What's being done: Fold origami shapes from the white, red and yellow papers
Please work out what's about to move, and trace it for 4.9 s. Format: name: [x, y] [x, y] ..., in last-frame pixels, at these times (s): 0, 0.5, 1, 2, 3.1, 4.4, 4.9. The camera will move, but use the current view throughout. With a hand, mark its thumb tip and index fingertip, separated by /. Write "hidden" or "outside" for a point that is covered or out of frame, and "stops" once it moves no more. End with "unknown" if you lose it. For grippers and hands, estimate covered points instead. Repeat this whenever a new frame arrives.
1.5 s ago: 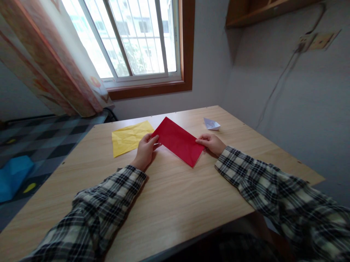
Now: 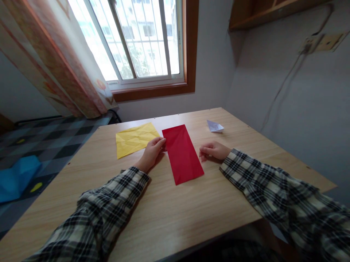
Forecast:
red paper sheet: [182, 153] [183, 173] [182, 182] [185, 176] [198, 181] [203, 181] [202, 180]
left hand: [168, 140]/[168, 143] [177, 149]/[174, 154] [183, 154]/[178, 158] [176, 148]/[172, 153] [196, 173]/[200, 168] [193, 171]/[190, 155] [193, 170]/[190, 155]
right hand: [198, 150]/[200, 158] [197, 147]/[195, 143] [196, 153]/[194, 153] [200, 146]/[202, 146] [204, 139]/[202, 143] [204, 152]/[201, 138] [204, 152]/[199, 140]

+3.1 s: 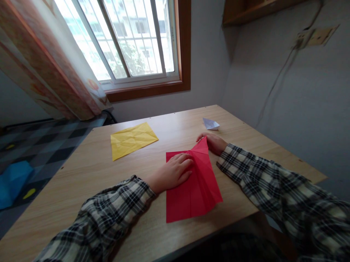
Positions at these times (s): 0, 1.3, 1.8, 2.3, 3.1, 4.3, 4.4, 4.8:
left hand: [192, 172]/[196, 167] [189, 170]/[187, 154] stops
right hand: [199, 138]/[198, 142] [200, 150]/[197, 136] [200, 150]/[195, 138] [199, 156]/[189, 140] [199, 176]/[189, 156] [195, 176]/[189, 160] stops

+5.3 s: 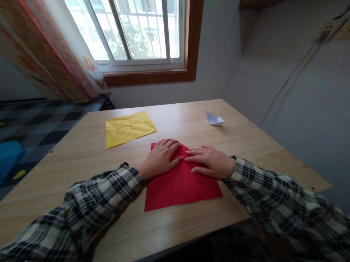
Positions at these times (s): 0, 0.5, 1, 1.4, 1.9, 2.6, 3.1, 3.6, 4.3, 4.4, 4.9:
red paper sheet: [183, 174] [183, 174] [183, 174] [183, 173] [180, 166] [180, 166] [180, 166] [180, 165] [188, 162] [192, 159] [193, 144]
left hand: [182, 157]/[183, 149] [183, 161]/[182, 147] [185, 162]/[183, 145] [185, 161]/[183, 145] [180, 152]/[175, 140] [180, 153]/[174, 140] [180, 153]/[175, 140] [176, 150]/[173, 141] [176, 149]/[178, 147] [176, 149]/[177, 147] [175, 147]/[173, 150]
right hand: [191, 171]/[183, 162] [191, 169]/[185, 161] [191, 159]/[186, 146] [191, 159]/[186, 148] [193, 154]/[193, 147] [197, 153]/[201, 148] [189, 164]/[187, 150] [189, 160]/[188, 150] [194, 154]/[194, 144] [193, 154]/[193, 144] [192, 159]/[189, 149]

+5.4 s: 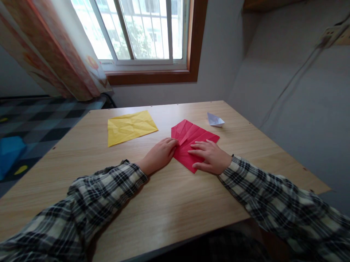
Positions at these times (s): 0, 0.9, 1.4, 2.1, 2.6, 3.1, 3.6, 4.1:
red paper sheet: [192, 143] [199, 144] [199, 144] [199, 145] [193, 139] [190, 137] stops
left hand: [176, 148]/[181, 147] [182, 153]/[187, 153] [183, 160]/[189, 153] [184, 159]/[190, 151] [182, 155]/[186, 152] stops
right hand: [192, 167]/[187, 154] [193, 157]/[197, 159] [196, 154]/[200, 153] [198, 152]/[198, 153] [196, 152]/[194, 152] [194, 157]/[190, 151] stops

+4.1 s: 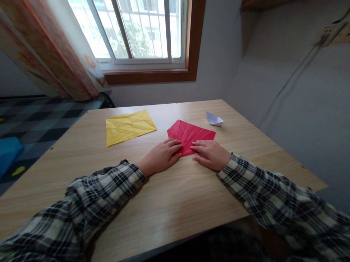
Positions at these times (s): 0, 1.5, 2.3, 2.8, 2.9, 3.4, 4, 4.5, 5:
right hand: [192, 158]/[189, 149] [191, 167]/[184, 158] [196, 152]/[195, 155] [199, 151]/[204, 153] [200, 149]/[205, 153] [198, 151]/[194, 147] [198, 151]/[196, 152] stops

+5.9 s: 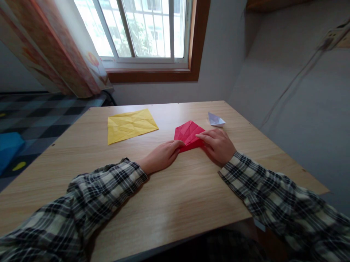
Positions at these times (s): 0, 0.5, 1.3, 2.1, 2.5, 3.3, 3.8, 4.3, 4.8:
right hand: [201, 143]/[195, 137] [195, 155]/[184, 148] [193, 159]/[187, 149] [195, 155]/[192, 148] [197, 150]/[196, 142] [207, 139]/[208, 137] [193, 160]/[185, 150] [195, 153]/[191, 145] [199, 147]/[198, 140]

